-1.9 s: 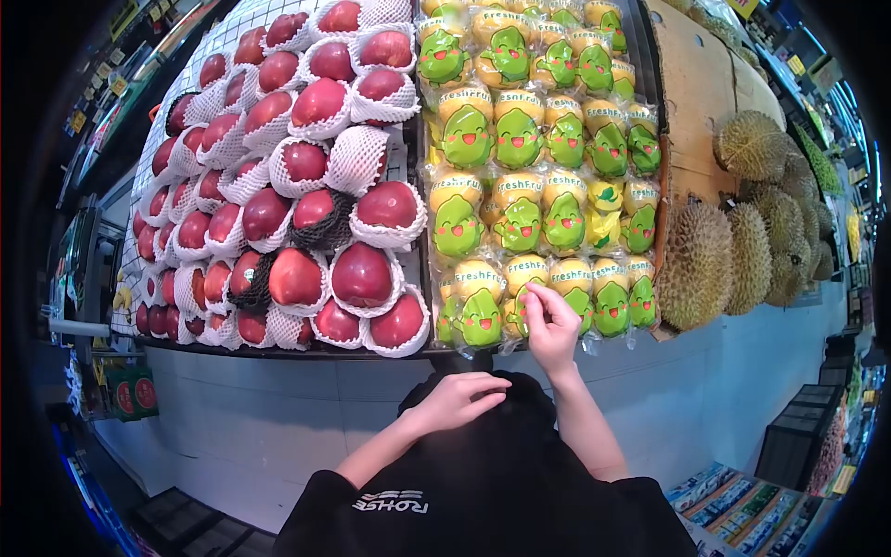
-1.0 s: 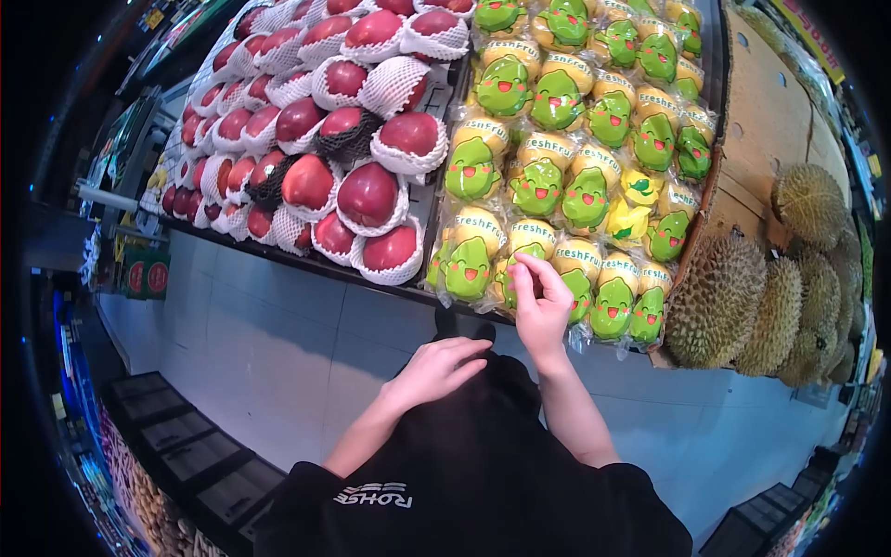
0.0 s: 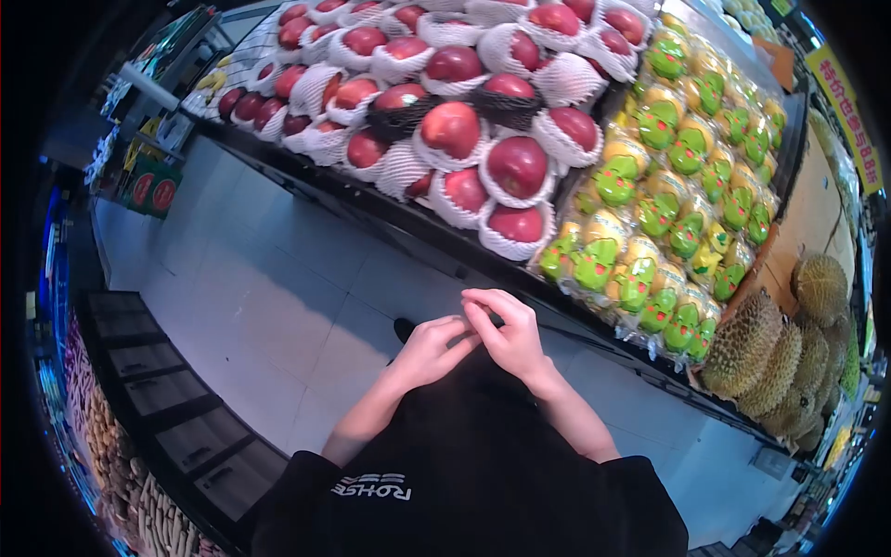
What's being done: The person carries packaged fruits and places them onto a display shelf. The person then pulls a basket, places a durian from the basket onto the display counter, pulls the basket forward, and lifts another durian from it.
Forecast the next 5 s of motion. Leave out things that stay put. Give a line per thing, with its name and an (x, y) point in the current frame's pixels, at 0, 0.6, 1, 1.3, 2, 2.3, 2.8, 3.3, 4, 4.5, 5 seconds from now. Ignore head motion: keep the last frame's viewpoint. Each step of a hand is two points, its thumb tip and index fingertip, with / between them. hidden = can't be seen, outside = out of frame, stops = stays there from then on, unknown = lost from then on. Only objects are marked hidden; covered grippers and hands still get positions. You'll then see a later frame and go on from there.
left hand: (474, 341)/(479, 327) (290, 348)/(293, 334) (254, 323)/(253, 313) (210, 259)/(208, 248) (189, 193)/(188, 189) (157, 197)/(156, 194) (141, 196)/(143, 192) (140, 149)/(142, 145) (158, 101)/(162, 98) (170, 80)/(174, 76) (208, 33)/(214, 30)
right hand: (471, 310)/(469, 296) (280, 340)/(276, 319) (238, 318)/(232, 308) (198, 248)/(194, 244) (185, 195)/(183, 193) (156, 197)/(154, 196) (140, 196)/(140, 195) (141, 147)/(141, 148) (163, 102)/(168, 100) (175, 81)/(180, 79) (214, 35)/(218, 35)

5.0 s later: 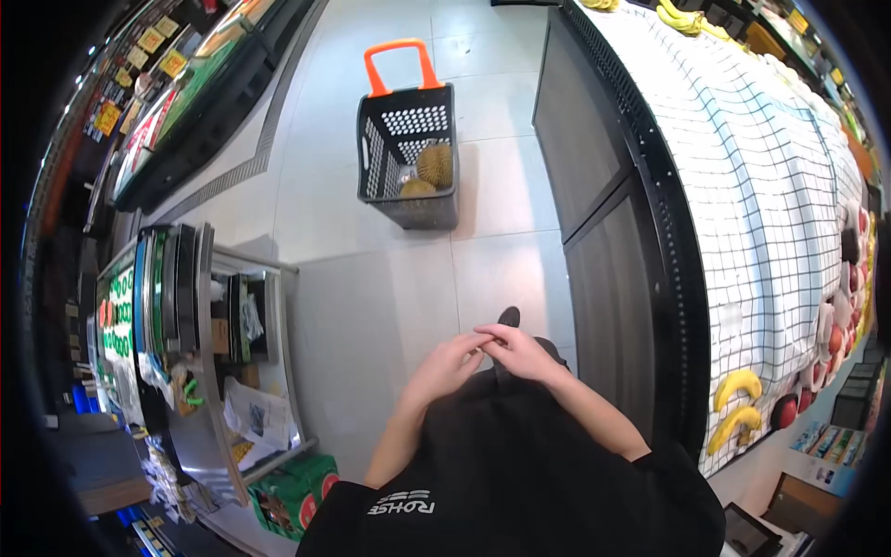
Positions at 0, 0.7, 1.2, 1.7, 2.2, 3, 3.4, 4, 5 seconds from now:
black shopping basket with orange handle: (408, 153) (408, 153) (408, 153) (406, 159) (398, 141) (435, 123) (448, 131) (458, 98) (495, 63)
yellow-brown durian with black tag: (436, 164) (436, 164) (436, 164) (430, 160) (435, 155) (437, 151) (443, 156) (452, 118) (478, 80)
left hand: (483, 354)/(490, 336) (465, 144)/(466, 149) (420, 63)/(416, 74) (405, 49)/(404, 54) (444, 52)/(432, 51) (443, 89)/(440, 103) (419, 101)/(417, 106) (420, 57)/(416, 62) (453, 11)/(451, 17)
right hand: (485, 342)/(478, 331) (517, 148)/(514, 150) (525, 86)/(524, 92) (551, 68)/(549, 73) (540, 63)/(539, 69) (474, 77)/(472, 63) (451, 111)/(453, 110) (442, 68)/(443, 69) (461, 27)/(464, 30)

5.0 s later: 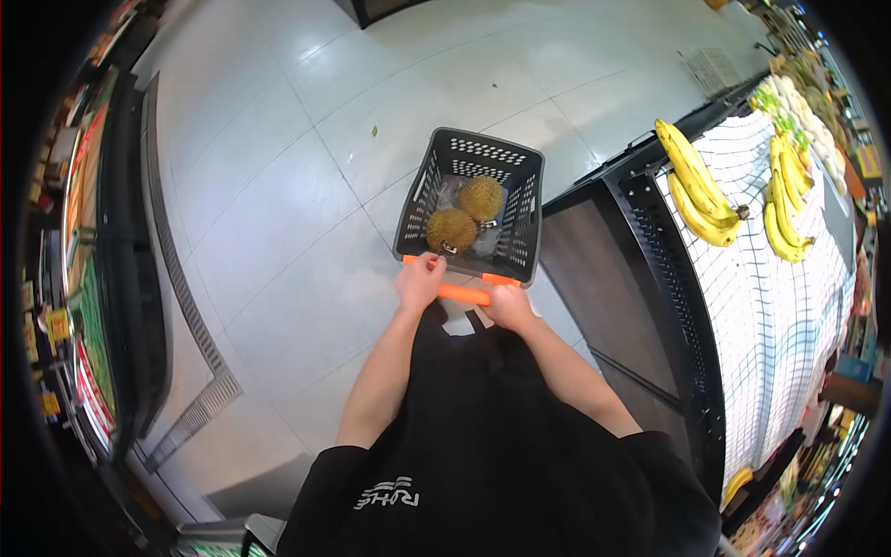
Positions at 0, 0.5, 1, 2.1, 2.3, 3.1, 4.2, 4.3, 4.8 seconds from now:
black shopping basket with orange handle: (471, 206) (500, 143) (545, 89) (608, 39) (619, 37) (660, 26) (685, 21) (688, 21) (697, 22)
yellow-brown durian with black tag: (451, 231) (473, 163) (522, 102) (582, 39) (595, 35) (645, 26) (672, 18) (676, 19) (690, 22)
left hand: (442, 259)/(437, 261) (466, 175)/(456, 182) (501, 96)/(492, 104) (588, 31)/(579, 36) (600, 27)/(591, 32) (643, 16)/(636, 19) (676, 13)/(670, 15) stops
right hand: (481, 301)/(482, 296) (502, 223)/(500, 224) (521, 148)/(521, 145) (599, 63)/(596, 64) (611, 59)/(607, 59) (652, 39)/(649, 40) (686, 31)/(683, 31) (688, 30)/(685, 30) (694, 27)/(692, 26)

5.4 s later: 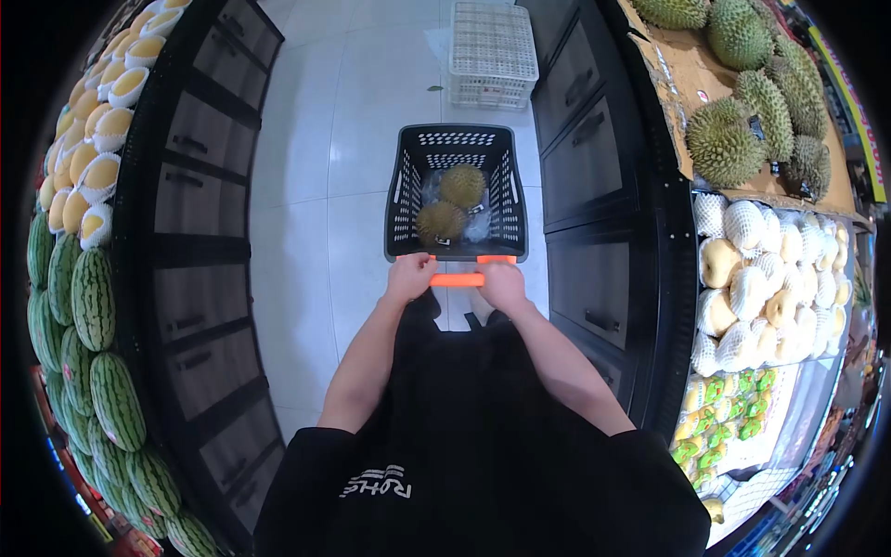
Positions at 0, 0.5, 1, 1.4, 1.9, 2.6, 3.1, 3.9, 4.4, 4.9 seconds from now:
black shopping basket with orange handle: (455, 192) (474, 178) (484, 166) (492, 160) (496, 158) (497, 171) (498, 193) (496, 204) (494, 208) (486, 214)
yellow-brown durian with black tag: (440, 223) (437, 181) (459, 147) (481, 131) (475, 118) (473, 123) (494, 160) (509, 187) (521, 165) (520, 185)
left hand: (435, 261)/(431, 264) (419, 207)/(416, 212) (432, 176)/(429, 180) (454, 163)/(444, 169) (452, 133)/(451, 140) (360, 68)/(357, 75) (379, 78)/(376, 85) (422, 83)/(418, 90) (479, 56)/(472, 62) (478, 78)/(471, 83)
right hand: (482, 280)/(478, 275) (458, 243)/(455, 242) (469, 209)/(463, 206) (486, 194)/(481, 192) (500, 189)/(532, 196) (528, 185)/(507, 183) (563, 233)/(541, 234) (574, 257)/(551, 265) (540, 230)/(550, 255) (460, 153)/(455, 161)

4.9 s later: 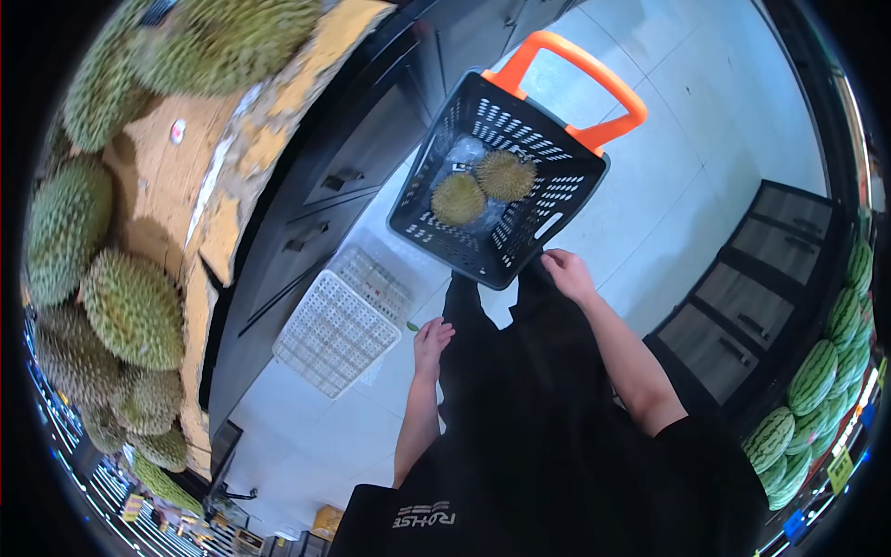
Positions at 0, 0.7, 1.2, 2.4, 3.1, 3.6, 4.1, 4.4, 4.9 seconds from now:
yellow-brown durian with black tag: (505, 175) (506, 162) (501, 169) (497, 174) (494, 175) (494, 183) (511, 219) (546, 288) (542, 374)
left hand: (436, 321)/(442, 319) (480, 215)/(484, 218) (494, 207)/(498, 203) (487, 189)/(495, 179) (486, 189)/(493, 182) (485, 211)/(491, 206) (531, 290)/(522, 280) (529, 325)/(527, 300) (399, 395)/(415, 354)
right hand: (544, 259)/(546, 255) (530, 167)/(537, 170) (519, 160)/(527, 161) (516, 161)/(525, 161) (505, 176)/(515, 178) (511, 207)/(524, 205) (572, 269)/(582, 246) (630, 240)/(582, 207) (671, 314)/(622, 333)

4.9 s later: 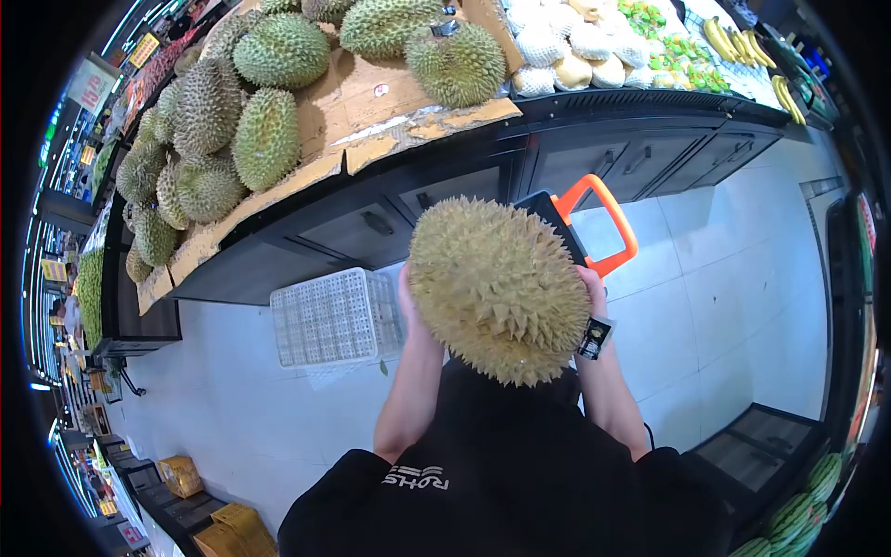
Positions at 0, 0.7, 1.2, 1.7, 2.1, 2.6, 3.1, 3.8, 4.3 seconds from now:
yellow-brown durian with black tag: (497, 290) (395, 310) (412, 345) (459, 338) (398, 293) (314, 165) (337, 120) (357, 109) (355, 104)
left hand: (410, 263)/(438, 244) (368, 286)/(398, 272) (373, 312)/(402, 299) (406, 283)/(435, 264) (333, 260)/(363, 234) (278, 153)/(305, 133) (297, 123)/(322, 113) (318, 112)/(337, 100) (322, 109)/(343, 98)
right hand: (581, 261)/(550, 258) (457, 288)/(432, 276) (446, 438)/(474, 331) (551, 406)/(544, 305) (480, 305)/(481, 242) (345, 166)/(366, 127) (378, 110)/(382, 97) (408, 94)/(410, 87) (397, 84)/(392, 78)

